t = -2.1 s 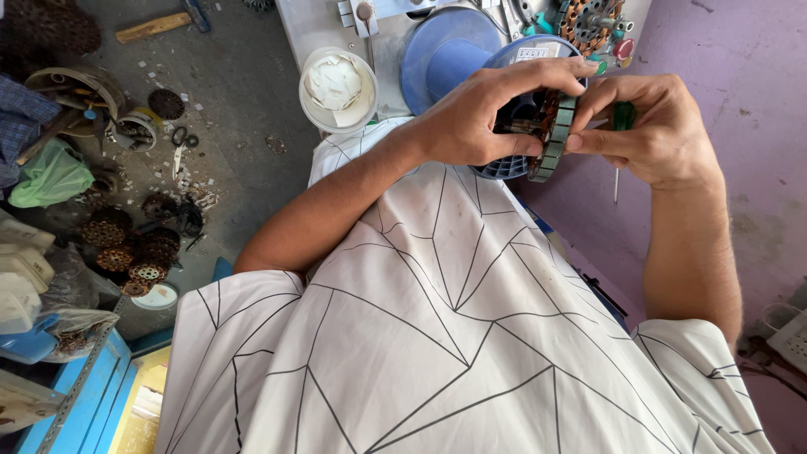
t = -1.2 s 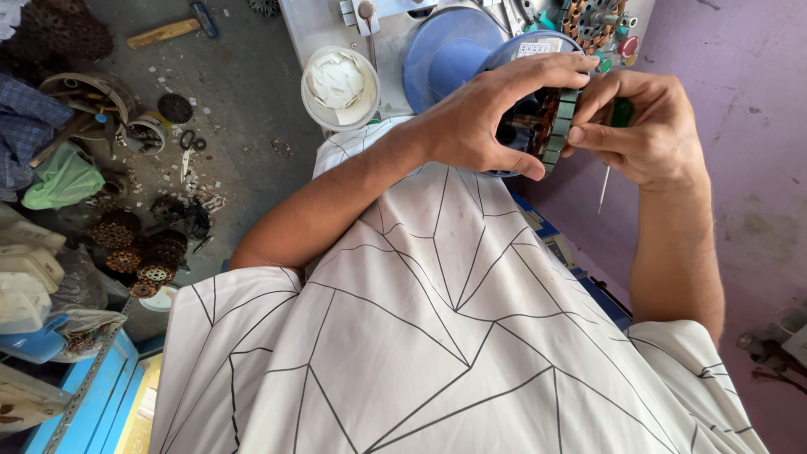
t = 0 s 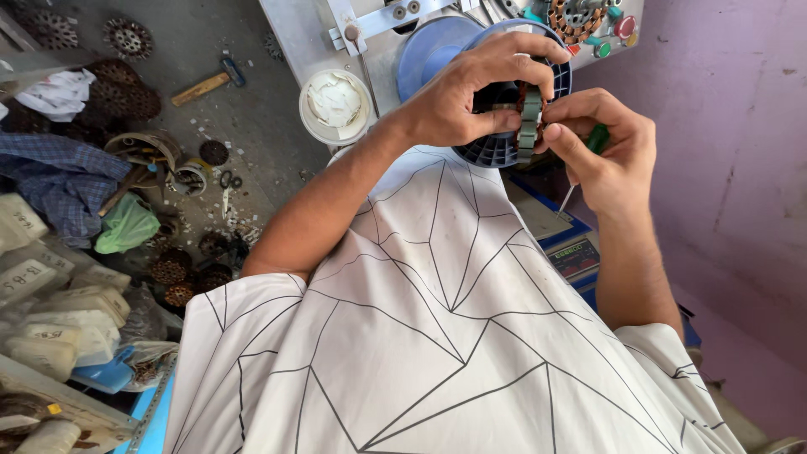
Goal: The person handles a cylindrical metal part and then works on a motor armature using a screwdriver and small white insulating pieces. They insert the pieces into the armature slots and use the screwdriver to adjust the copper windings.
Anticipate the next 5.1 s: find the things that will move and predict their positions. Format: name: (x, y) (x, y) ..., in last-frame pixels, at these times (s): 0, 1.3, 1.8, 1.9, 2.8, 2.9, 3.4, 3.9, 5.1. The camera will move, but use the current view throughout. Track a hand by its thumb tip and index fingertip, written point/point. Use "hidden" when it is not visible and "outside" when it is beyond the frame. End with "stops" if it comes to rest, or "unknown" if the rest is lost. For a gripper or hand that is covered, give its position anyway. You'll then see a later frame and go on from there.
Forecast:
motor armature with copper windings: (530, 116) (558, 87) (544, 95) (541, 97) (555, 107) (557, 106) (553, 104) (557, 89) (546, 92)
green-handled screwdriver: (589, 154) hidden hidden (582, 158) (585, 172) (588, 171) (590, 161) (591, 144) hidden
left hand: (524, 127)/(545, 98) (539, 145)/(523, 104) (534, 149)/(516, 113) (531, 149)/(515, 113) (542, 154)/(526, 114) (540, 155)/(526, 113) (541, 155)/(525, 109) (545, 146)/(528, 97) (552, 133)/(532, 69)
right hand: (549, 126)/(554, 118) (545, 147)/(575, 114) (532, 151)/(560, 116) (530, 151)/(558, 116) (537, 152)/(561, 114) (538, 151)/(565, 115) (554, 137)/(562, 116) (560, 94)/(568, 96) (585, 96)/(595, 101)

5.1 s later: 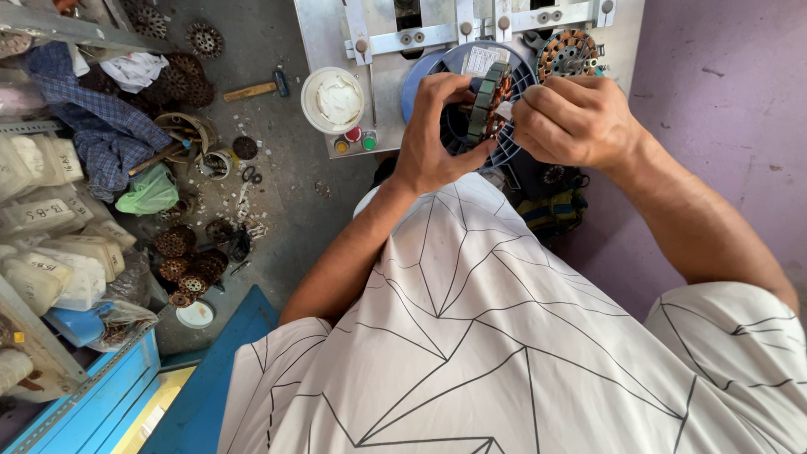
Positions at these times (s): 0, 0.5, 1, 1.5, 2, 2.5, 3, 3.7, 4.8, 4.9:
motor armature with copper windings: (487, 103) (474, 116) (500, 108) (507, 121) (513, 107) stops
small white insulating piece: hidden hidden hidden hidden hidden hidden (363, 90) (494, 150) (505, 148) (504, 150)
left hand: (495, 144)/(471, 79) (477, 167)/(496, 69) (512, 160)/(512, 59) (501, 177)/(532, 77) (350, 101)/(344, 91) (357, 101)/(363, 97) (378, 99)/(388, 79) (486, 150)/(490, 137) (497, 147)/(508, 127) (498, 148)/(506, 135)
right hand: (501, 96)/(505, 98) (545, 162)/(563, 156) (494, 154)/(489, 160) (475, 174)/(466, 202) (506, 184)/(511, 175) (506, 186)/(511, 173) (509, 176)/(514, 165) (488, 157)/(505, 155) (503, 153)/(516, 145) (503, 152)/(516, 149)

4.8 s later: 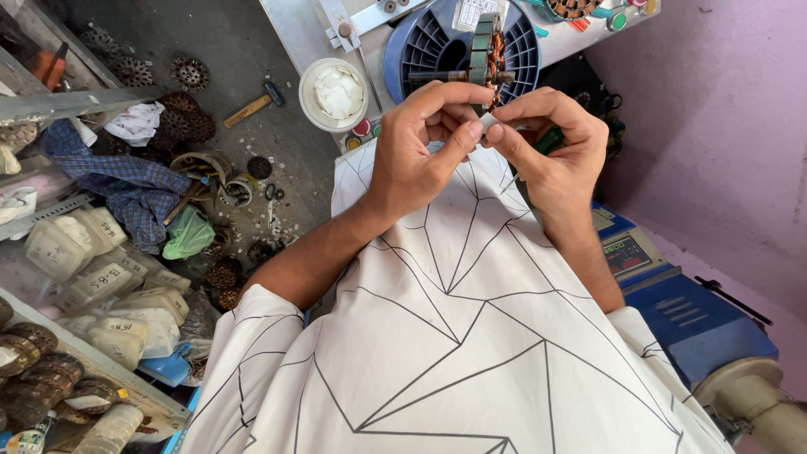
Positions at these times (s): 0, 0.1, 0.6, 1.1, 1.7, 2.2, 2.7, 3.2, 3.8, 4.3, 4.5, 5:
green-handled screwdriver: (542, 146) (543, 147) (550, 152) hidden hidden (550, 151) (555, 155) (560, 154) (561, 161) (555, 162) (559, 157) (560, 157)
small white insulating piece: (487, 122) (487, 124) (496, 123) (493, 123) (489, 128) (492, 123) (502, 120) (500, 129) (508, 121) (502, 136) (507, 123) (517, 121)
left hand: (477, 124)/(485, 98) (478, 125)/(484, 108) (489, 122)/(485, 121) (478, 119)/(487, 110) (482, 118)/(487, 113) (483, 115)/(488, 108) (493, 124)/(497, 119) (496, 118)/(496, 100) (498, 126)/(505, 113) (495, 126)/(501, 123) (497, 123)/(501, 117) (506, 141)/(514, 131)
right hand: (487, 127)/(500, 115) (487, 126)/(501, 119) (494, 121)/(511, 118) (492, 126)/(503, 117) (500, 123)/(504, 118) (500, 124)/(506, 117) (507, 124)/(514, 120) (505, 128)/(517, 121) (509, 128)/(523, 118) (515, 127)/(519, 125) (508, 127)/(524, 121) (510, 128)/(525, 121)

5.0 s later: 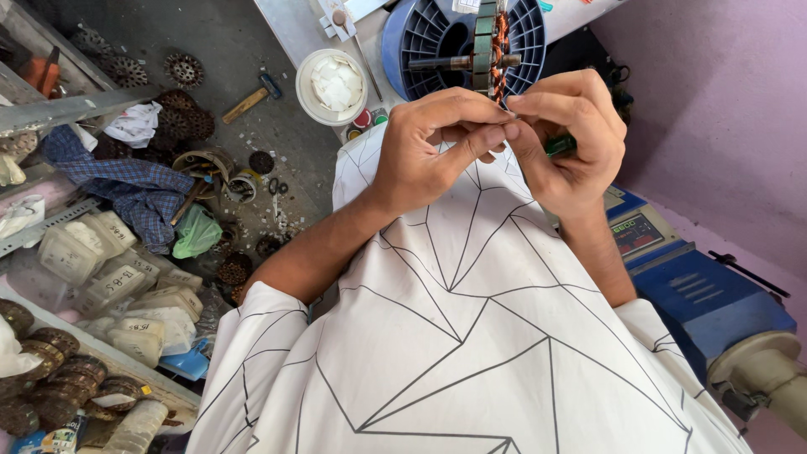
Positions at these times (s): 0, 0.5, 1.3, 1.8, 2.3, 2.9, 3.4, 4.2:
motor armature with copper windings: (488, 55) (488, 55) (488, 55) (488, 55) (488, 55) (482, 74) (477, 73) (461, 87)
green-handled screwdriver: (556, 146) (556, 150) (557, 156) (561, 144) (555, 149) (550, 144) (538, 141) (552, 110)
small white insulating piece: (509, 111) (499, 126) (501, 126) (498, 125) (493, 127) (509, 93) (504, 87) (493, 86)
left hand: (499, 132)/(507, 121) (496, 131)/(499, 117) (496, 128)/(495, 118) (495, 133)/(496, 113) (490, 140)/(487, 115) (482, 101)/(508, 63) (486, 106)/(500, 69) (478, 102)/(495, 65)
right hand: (503, 118)/(518, 110) (501, 119)/(512, 120) (509, 126)/(516, 119) (500, 132)/(515, 119) (494, 130)/(509, 119) (509, 98)/(518, 94) (506, 93)/(509, 98) (506, 92)/(505, 89)

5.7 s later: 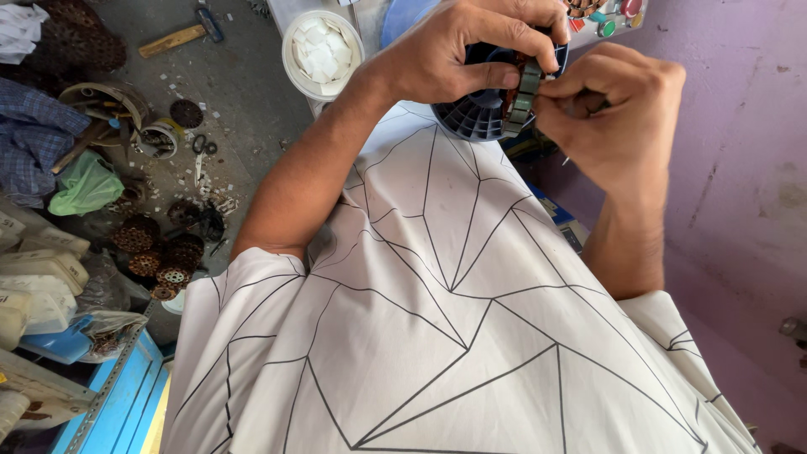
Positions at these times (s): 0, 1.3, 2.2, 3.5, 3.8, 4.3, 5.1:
motor armature with copper windings: (525, 86) (531, 91) (537, 82) (548, 74) (557, 72) stops
green-handled screwdriver: (593, 116) (616, 97) (629, 88) (592, 153) (612, 136) (616, 146) (671, 90)
left hand: (518, 99)/(541, 72) (514, 96)/(567, 61) (507, 88)/(555, 46) (532, 90)/(565, 59) (538, 95)/(572, 60) (538, 98)/(570, 66) (539, 81)/(581, 52)
right hand: (543, 96)/(549, 92) (543, 95)/(578, 73) (680, 73)/(687, 69) (570, 125)/(614, 173) (589, 107)/(635, 153) (601, 111)/(638, 158) (630, 71)/(732, 80)

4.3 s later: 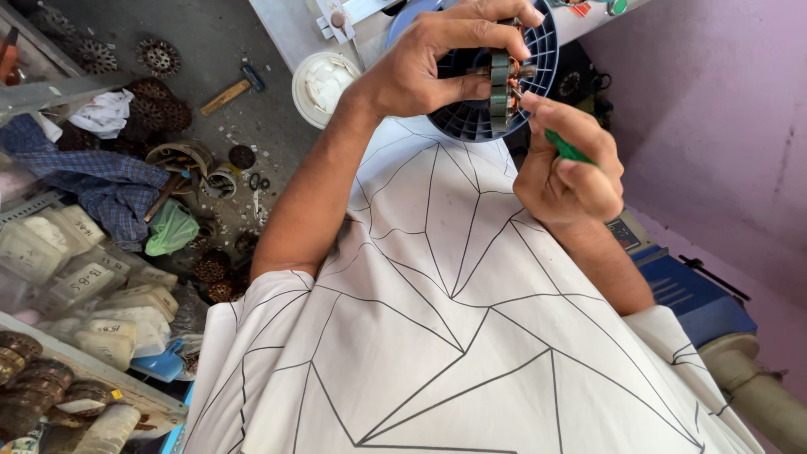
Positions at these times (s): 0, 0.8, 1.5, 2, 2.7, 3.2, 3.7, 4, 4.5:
motor armature with copper windings: (503, 76) (505, 72) (507, 77) (508, 81) (521, 74) stops
green-handled screwdriver: (555, 137) (606, 69) (587, 38) (598, 37) (742, 303) (632, 254) (621, 176) (593, 169) (548, 158)
small white insulating piece: hidden hidden hidden hidden hidden hidden hidden (328, 80) (489, 152)
left hand: (499, 96)/(519, 60) (495, 80)/(525, 45) (498, 93)/(521, 60) (499, 96)/(521, 64) (439, 62)/(442, 40) (350, 95)/(348, 84) (337, 92)/(332, 88) (337, 95)/(330, 66) (483, 146)/(483, 103)
right hand: (537, 103)/(575, 147) (567, 56)/(660, 48) (564, 50)/(613, 2) (568, 55)/outside (658, 215)/(659, 180) (578, 255)/(576, 262) (577, 162)/(574, 154) (554, 153)/(539, 134) (489, 149)/(507, 141)

